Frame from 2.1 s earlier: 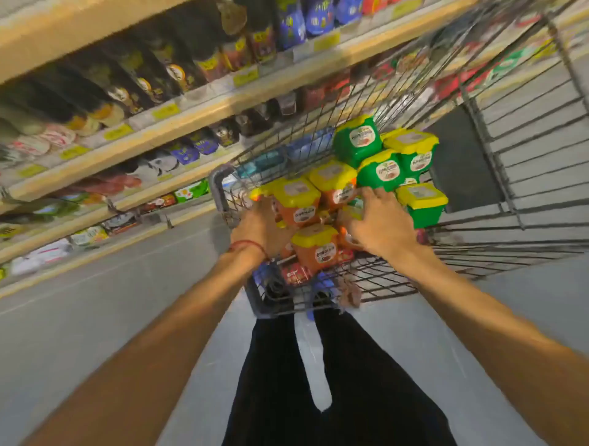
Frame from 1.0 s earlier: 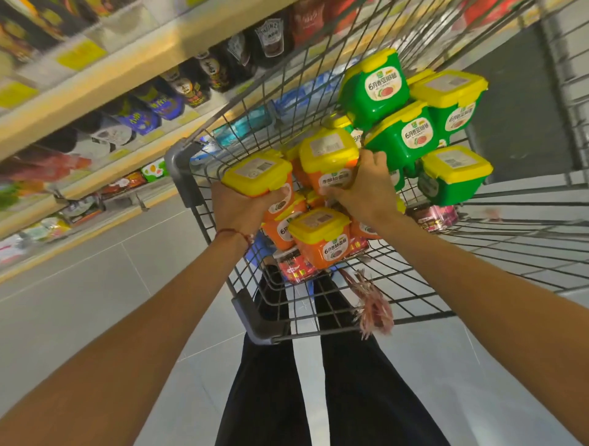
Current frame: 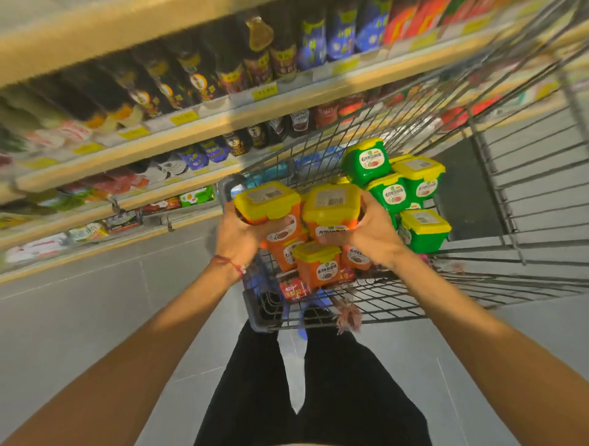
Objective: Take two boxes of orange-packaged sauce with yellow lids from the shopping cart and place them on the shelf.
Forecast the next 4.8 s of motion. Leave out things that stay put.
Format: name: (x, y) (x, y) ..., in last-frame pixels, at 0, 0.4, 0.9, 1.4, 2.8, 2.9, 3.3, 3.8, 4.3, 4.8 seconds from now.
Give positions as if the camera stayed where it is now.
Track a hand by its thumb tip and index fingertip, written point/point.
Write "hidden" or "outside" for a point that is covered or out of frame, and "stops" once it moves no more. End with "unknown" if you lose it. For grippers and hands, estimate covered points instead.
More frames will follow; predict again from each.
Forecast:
orange sauce tub with yellow lid: (271, 213) (173, 235) outside hidden hidden hidden hidden hidden hidden hidden
orange sauce tub with yellow lid: (331, 213) (277, 205) outside hidden hidden hidden hidden hidden hidden hidden
left hand: (292, 219)/(279, 193) (194, 266)/(155, 211) outside unknown
right hand: (317, 240)/(337, 197) (267, 249)/(278, 181) outside unknown

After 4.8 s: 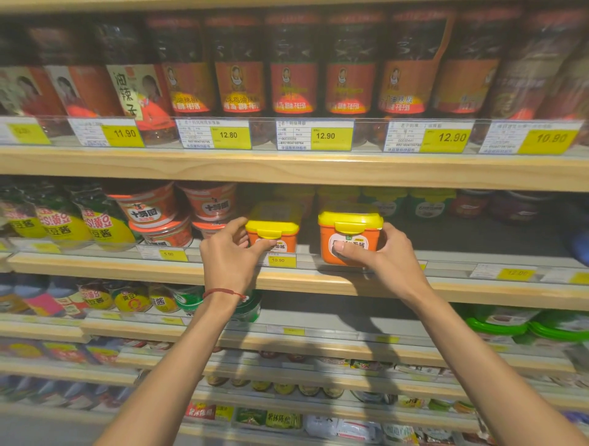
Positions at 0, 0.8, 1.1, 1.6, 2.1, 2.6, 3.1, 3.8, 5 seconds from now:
orange sauce tub with yellow lid: (350, 238) (349, 235) (334, 230) (327, 231) (322, 239) stops
left hand: (277, 242)/(252, 219) (331, 242)/(318, 214) (317, 234)/(300, 219) (308, 236)/(299, 222) (306, 248)/(303, 239) (368, 314)/(365, 298) (554, 437)/(534, 406) outside outside
right hand: (337, 245)/(354, 228) (340, 241)/(354, 233) (338, 236)/(347, 236) (325, 240)/(342, 239) (340, 251)/(344, 244) (396, 338)/(410, 318) outside outside outside

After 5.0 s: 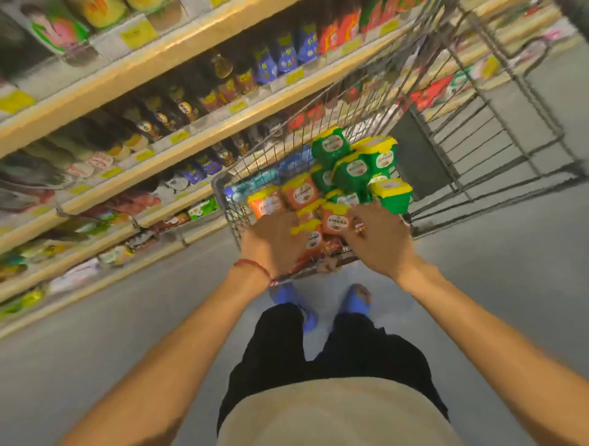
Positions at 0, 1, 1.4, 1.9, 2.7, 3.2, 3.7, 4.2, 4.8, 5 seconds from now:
orange sauce tub with yellow lid: (308, 237) (307, 242) (296, 243) (290, 241) (252, 214) (164, 225) outside outside outside outside
orange sauce tub with yellow lid: (336, 219) (338, 220) (337, 223) (332, 224) (316, 202) (245, 172) (52, 178) outside outside outside
left hand: (306, 228)/(300, 224) (313, 238)/(297, 223) (310, 233)/(287, 228) (302, 230)/(276, 231) (254, 218)/(229, 204) (171, 247)/(125, 224) outside outside outside outside
right hand: (341, 225)/(349, 222) (341, 219)/(350, 216) (332, 226)/(342, 214) (322, 225)/(332, 214) (299, 217)/(305, 187) (230, 212)/(223, 163) outside outside outside outside

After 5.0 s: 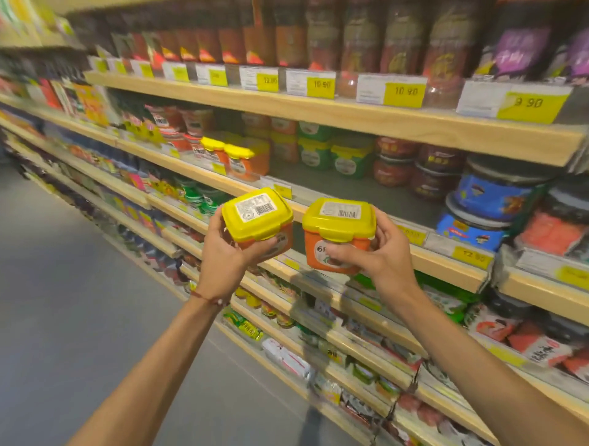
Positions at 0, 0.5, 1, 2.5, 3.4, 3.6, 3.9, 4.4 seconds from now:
orange sauce tub with yellow lid: (259, 223) (213, 171) (215, 140) (219, 129) stops
orange sauce tub with yellow lid: (339, 235) (259, 184) (240, 159) (214, 141) (219, 136) (218, 132) (228, 133) (233, 131)
left hand: (277, 242)/(246, 206) (211, 187)/(196, 153) (210, 156)/(192, 124) (209, 124)/(188, 129) (209, 142)/(217, 127) (210, 140)/(215, 121) (216, 137)/(220, 120) (225, 139)/(224, 129)
right hand: (329, 253)/(345, 215) (246, 203)/(274, 169) (226, 170)/(262, 144) (202, 148)/(236, 135) (206, 136)/(232, 131) (200, 129)/(228, 130) (226, 149)/(239, 130) (233, 141)/(248, 138)

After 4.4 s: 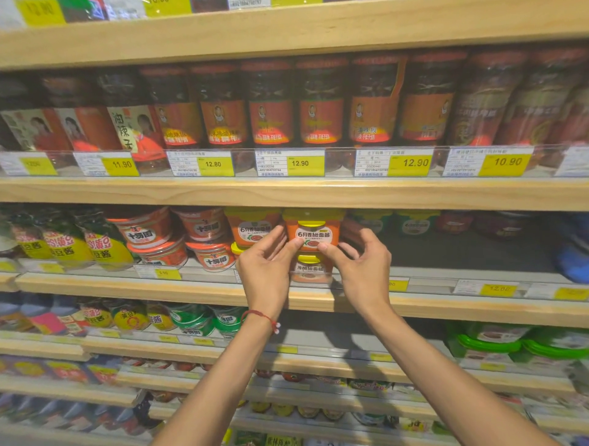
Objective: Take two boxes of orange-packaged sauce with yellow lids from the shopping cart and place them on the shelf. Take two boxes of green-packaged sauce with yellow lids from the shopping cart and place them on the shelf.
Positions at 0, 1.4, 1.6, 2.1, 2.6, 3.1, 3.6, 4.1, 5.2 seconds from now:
orange sauce tub with yellow lid: (313, 230) (304, 219) stops
left hand: (299, 243)/(281, 227) (457, 388)/(449, 356) outside/(529, 416) outside outside outside outside outside outside
right hand: (319, 244)/(336, 233) (499, 436)/(524, 425) outside outside outside outside outside outside outside

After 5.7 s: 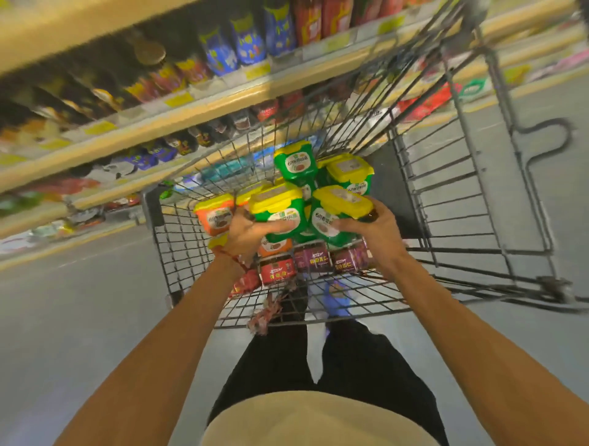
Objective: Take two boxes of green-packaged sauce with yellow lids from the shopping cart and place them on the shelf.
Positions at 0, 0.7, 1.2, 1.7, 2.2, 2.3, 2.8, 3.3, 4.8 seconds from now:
green sauce tub with yellow lid: (279, 211) (202, 285) outside outside hidden hidden hidden hidden hidden
green sauce tub with yellow lid: (340, 214) (306, 237) outside outside hidden hidden hidden hidden hidden
left hand: (294, 226)/(282, 209) (231, 321)/(200, 265) outside outside unknown
right hand: (331, 227)/(347, 205) (315, 270)/(307, 209) outside unknown

